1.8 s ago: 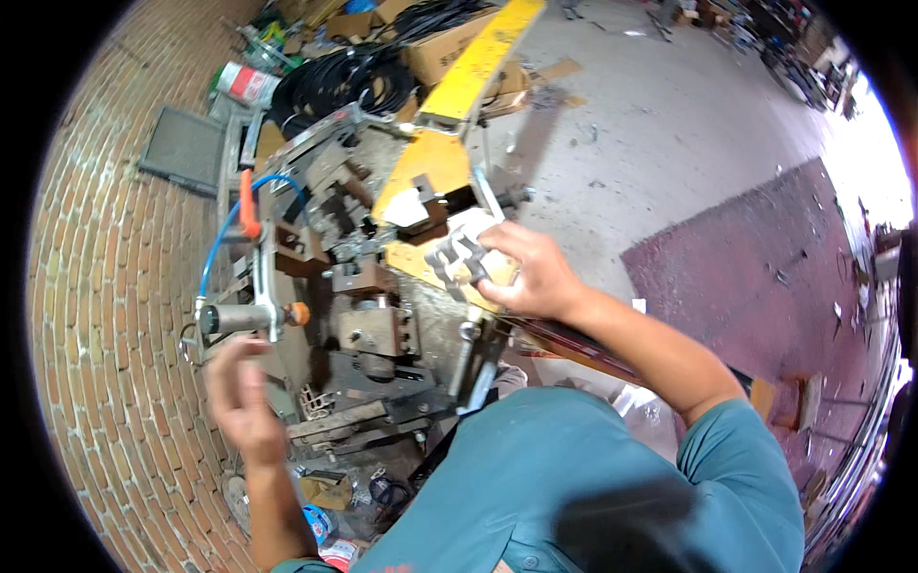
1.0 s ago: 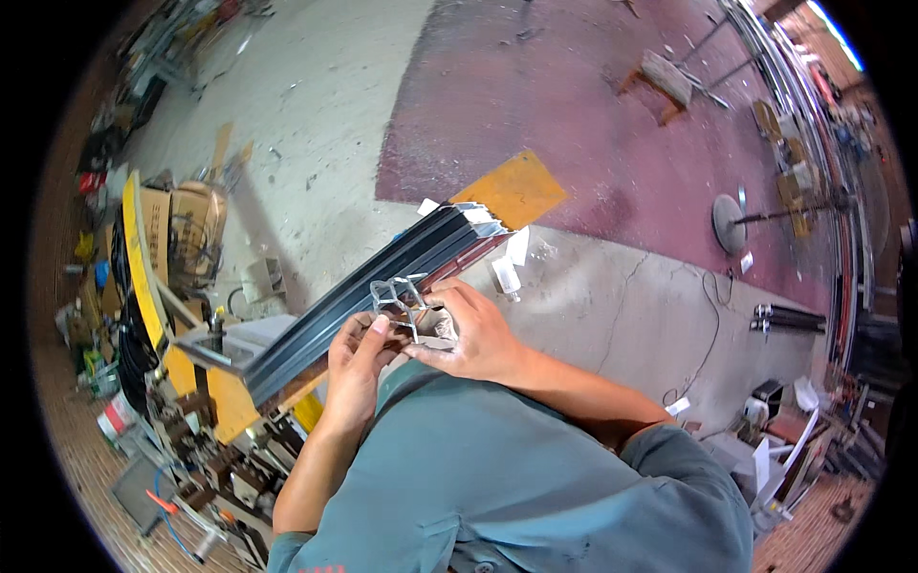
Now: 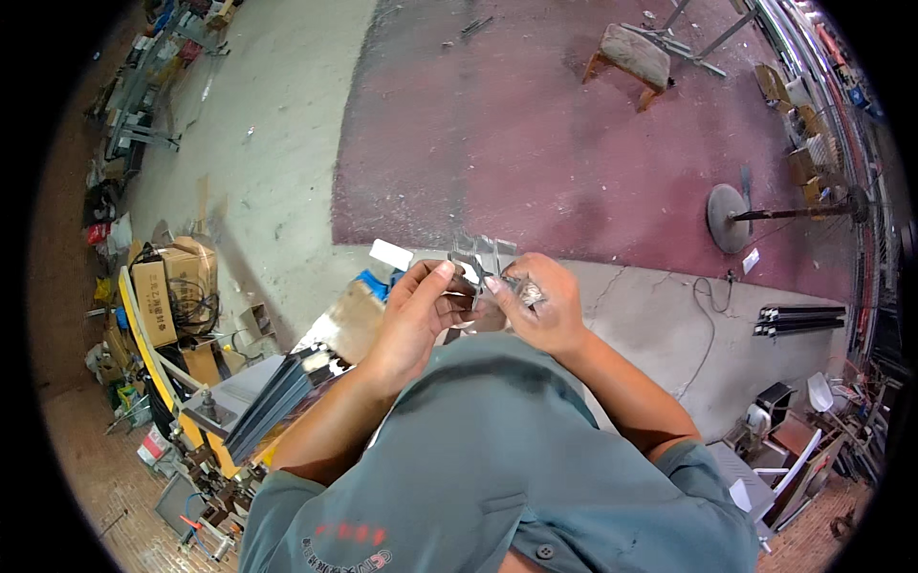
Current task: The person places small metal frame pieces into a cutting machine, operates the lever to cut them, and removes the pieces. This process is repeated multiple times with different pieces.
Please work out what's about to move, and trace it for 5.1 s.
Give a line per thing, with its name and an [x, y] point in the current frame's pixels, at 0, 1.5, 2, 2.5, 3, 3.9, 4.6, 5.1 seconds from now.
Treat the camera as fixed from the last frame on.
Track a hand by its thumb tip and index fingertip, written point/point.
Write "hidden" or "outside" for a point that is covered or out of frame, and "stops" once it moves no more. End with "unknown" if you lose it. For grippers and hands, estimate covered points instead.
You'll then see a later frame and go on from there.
small aluminum corner bracket: [480, 268] [242, 128] [185, 241] [160, 331] [165, 427] [212, 470] stops
left hand: [441, 264]/[461, 270] [246, 131]/[248, 142] [185, 235]/[198, 249] [158, 325]/[171, 335] [164, 420]/[176, 428] [211, 467]/[222, 469] [208, 469]/[214, 467] [209, 468]/[215, 465]
right hand: [494, 283]/[507, 279] [254, 110]/[247, 108] [183, 224]/[180, 226] [157, 314]/[155, 316] [158, 410]/[156, 414] [202, 460]/[203, 463] stops

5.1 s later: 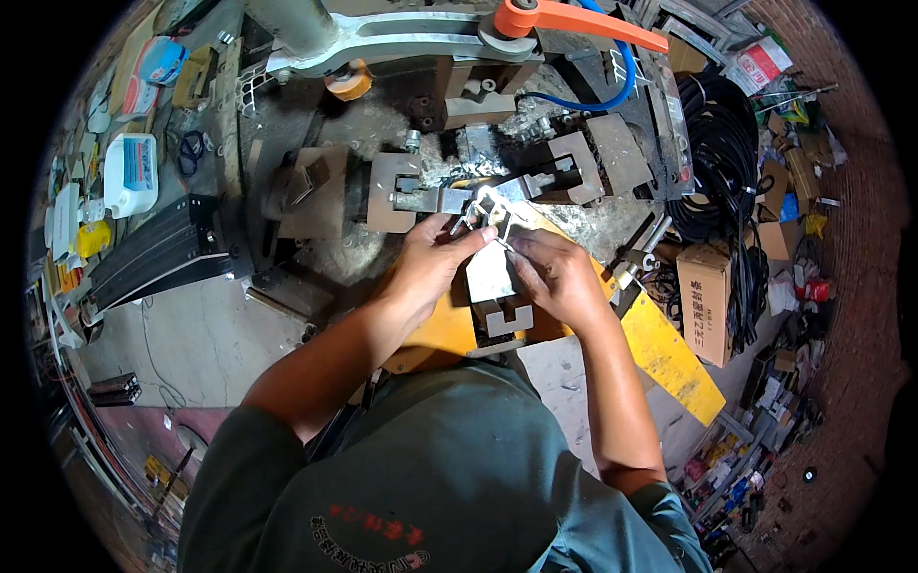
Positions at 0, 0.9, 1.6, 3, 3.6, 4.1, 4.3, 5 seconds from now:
left hand: [488, 232]/[481, 225] [485, 237]/[475, 224] [482, 245]/[477, 233] [483, 253]/[466, 244] stops
right hand: [520, 261]/[517, 247] [546, 355]/[542, 357] [478, 383]/[485, 365] [470, 394]/[480, 376] [471, 394]/[474, 378] [473, 394]/[479, 380] stops

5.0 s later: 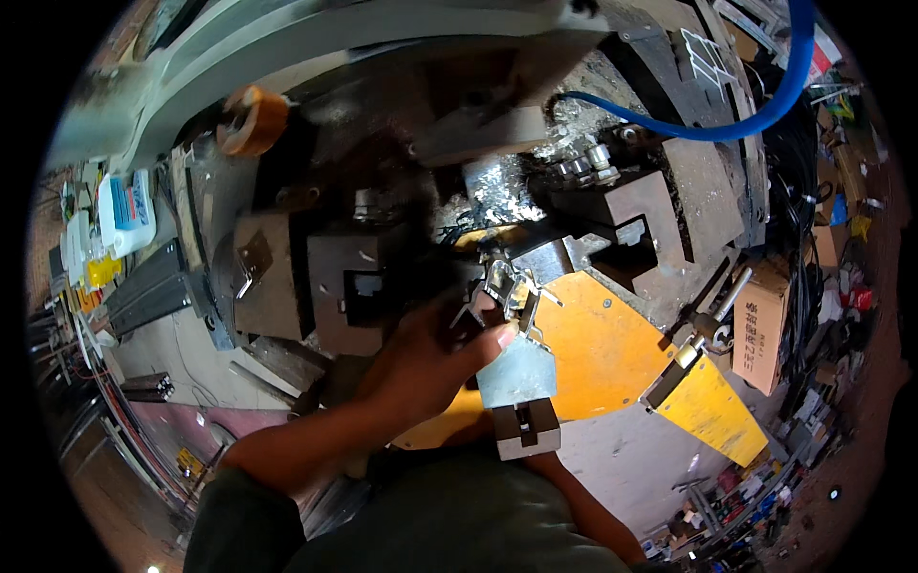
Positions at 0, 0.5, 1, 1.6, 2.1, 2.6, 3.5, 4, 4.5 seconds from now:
small aluminum corner bracket: [505, 295] [499, 295] [506, 291] [523, 284] [519, 290] [510, 291] [497, 288] [498, 275] [498, 261]
left hand: [503, 338]/[482, 311] [499, 333]/[478, 317] [506, 339]/[491, 312] [519, 332]/[500, 315] [516, 331]/[503, 310] [513, 334]/[500, 312] [498, 333]/[489, 307] [499, 314]/[497, 297] [507, 296]/[500, 279]
right hand: [499, 441]/[512, 417] [497, 445]/[508, 421] [506, 437]/[510, 418] [508, 434]/[518, 411] [508, 437]/[516, 416] [506, 435]/[509, 419] [502, 438]/[505, 421] [520, 431]/[521, 420] [545, 420]/[545, 417]

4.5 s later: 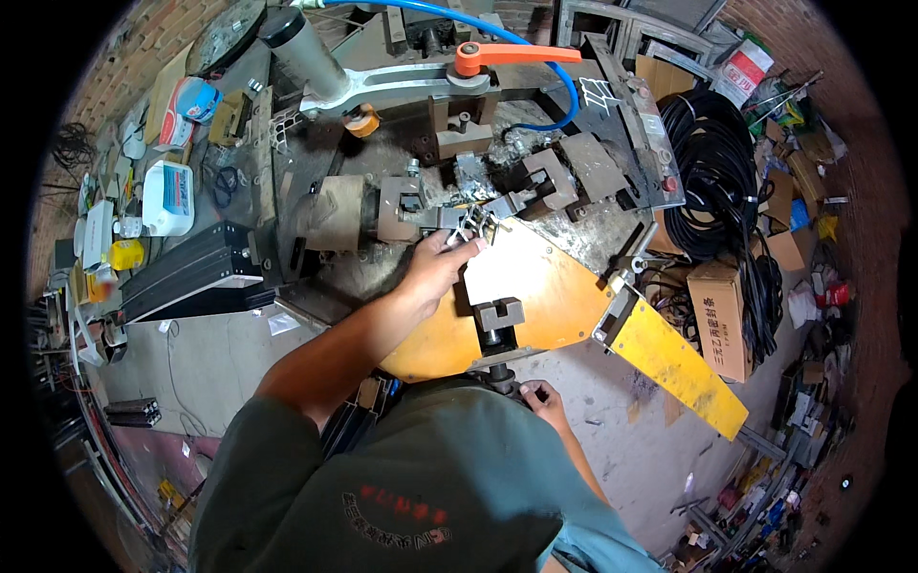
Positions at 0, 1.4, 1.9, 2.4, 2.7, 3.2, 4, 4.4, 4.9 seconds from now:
small aluminum corner bracket: [476, 228] [472, 229] [471, 229] [472, 227] [476, 235] [495, 302] hidden hidden hidden
left hand: [482, 242]/[478, 239] [466, 239]/[466, 237] [469, 237]/[472, 237] [465, 233]/[470, 233] [450, 246]/[437, 236] [444, 467]/[438, 461] [492, 525]/[492, 520] outside outside
right hand: [523, 388]/[523, 389] [535, 403]/[534, 405] [538, 395]/[536, 397] [542, 389]/[541, 390] [547, 386]/[546, 386] [557, 372]/[559, 372] [500, 428]/[506, 425] [428, 519]/[423, 512] [359, 554]/[355, 544]

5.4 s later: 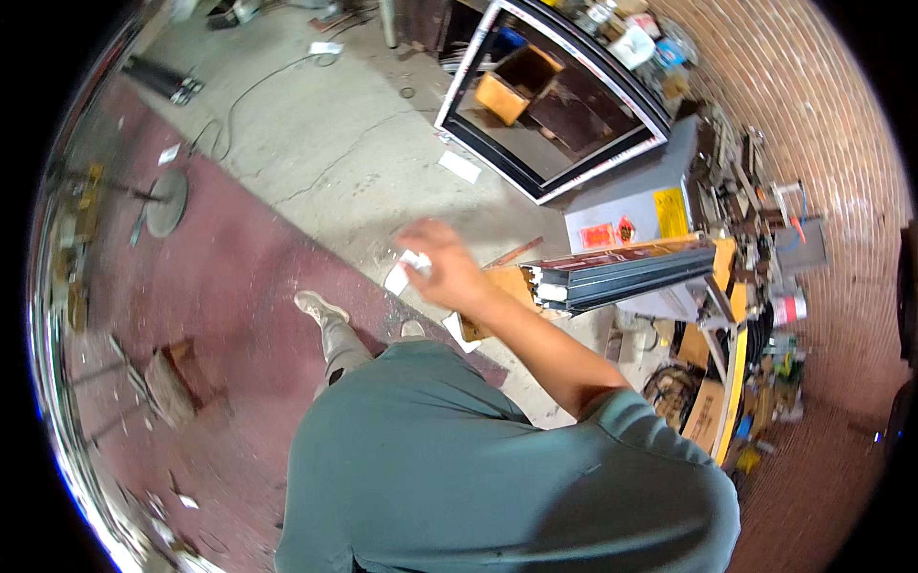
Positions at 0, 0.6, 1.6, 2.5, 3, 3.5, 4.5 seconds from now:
left hand: [316, 454]/[314, 452] [236, 142]/[236, 144] [547, 45]/[548, 47] [668, 84]/[668, 85] [732, 114]/[730, 113] [747, 122]/[744, 119] [748, 122]/[737, 123]
right hand: [407, 266]/[406, 243] [611, 265]/[652, 302] [682, 261]/[705, 280] [738, 262]/[741, 274] stops

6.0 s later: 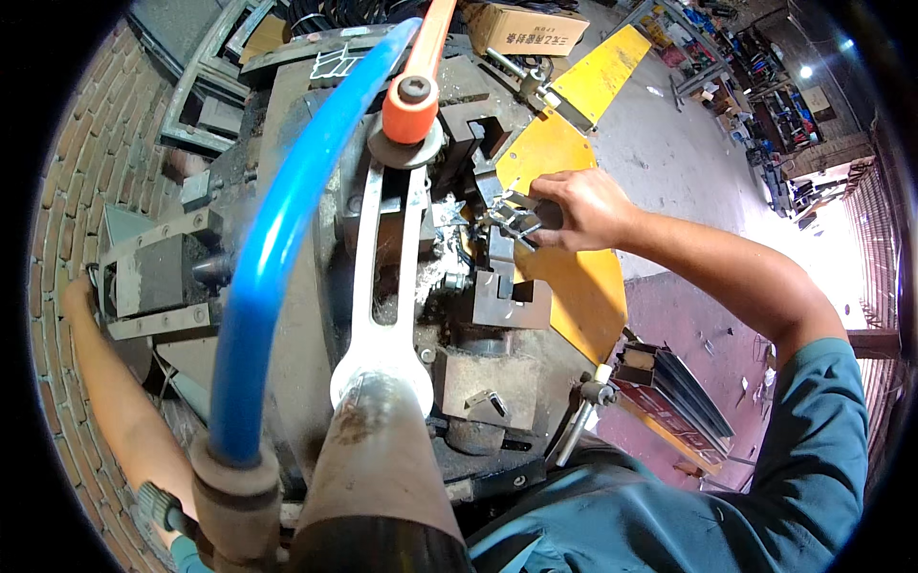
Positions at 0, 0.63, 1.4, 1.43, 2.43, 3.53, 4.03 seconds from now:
small aluminum corner bracket: [514, 216] [513, 218] [512, 216] [512, 216] [513, 218] [501, 218] [493, 213]
right hand: [543, 236]/[550, 205] [544, 236]/[547, 205] [543, 235]/[548, 205] [543, 234]/[547, 205] [543, 235]/[547, 205] [531, 232]/[536, 202] [519, 226]/[523, 200]

